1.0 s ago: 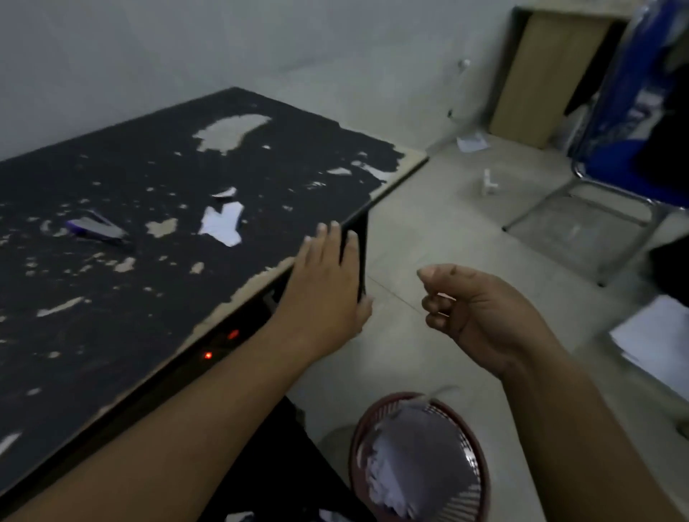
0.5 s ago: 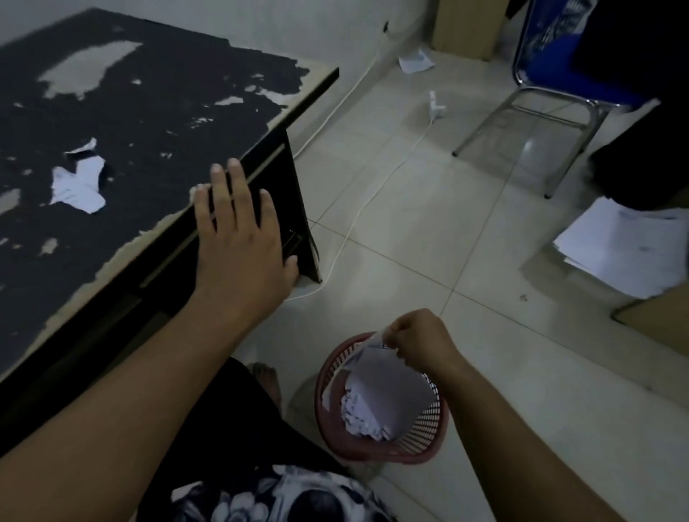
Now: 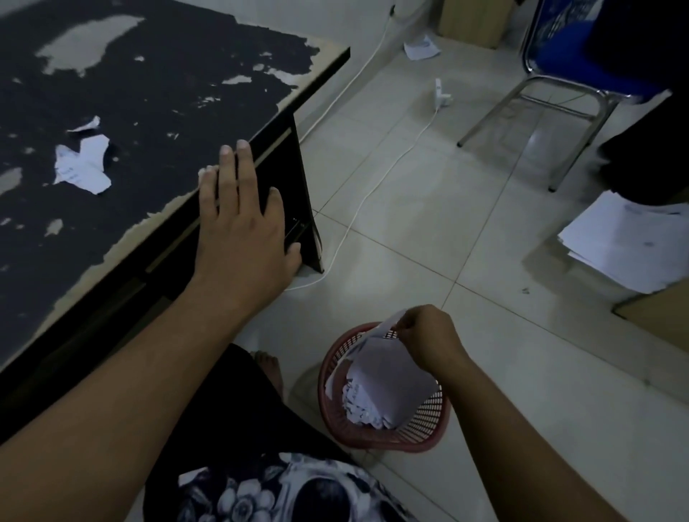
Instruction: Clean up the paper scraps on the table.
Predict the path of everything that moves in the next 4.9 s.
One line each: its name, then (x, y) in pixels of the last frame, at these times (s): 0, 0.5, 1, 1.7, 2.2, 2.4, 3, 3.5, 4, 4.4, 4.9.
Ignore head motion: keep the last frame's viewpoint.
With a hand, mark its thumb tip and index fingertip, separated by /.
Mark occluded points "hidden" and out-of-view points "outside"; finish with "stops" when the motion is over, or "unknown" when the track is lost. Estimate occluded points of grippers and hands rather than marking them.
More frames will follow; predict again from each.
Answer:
large white paper scrap: (84, 165) (84, 165) (88, 164) hidden hidden hidden (80, 127) hidden hidden hidden hidden
left hand: (293, 241)/(264, 187) (268, 194)/(258, 154) (97, 168)/(65, 133) (76, 129)/(68, 167) (101, 117)/(77, 122) (79, 110)/(68, 121) (18, 95)/(53, 110) (191, 71)/(246, 129) (404, 215)/(383, 179) (381, 326)/(371, 326) (360, 368)/(366, 340)
right hand: (404, 328)/(403, 327) (294, 150)/(278, 171) (148, 113)/(129, 116) (131, 104)/(121, 114) (132, 94)/(124, 109) (131, 95)/(126, 112) (128, 96)/(114, 109) (196, 105)/(156, 133) (381, 209)/(347, 202) (418, 299)/(399, 334) (413, 345)/(396, 360)

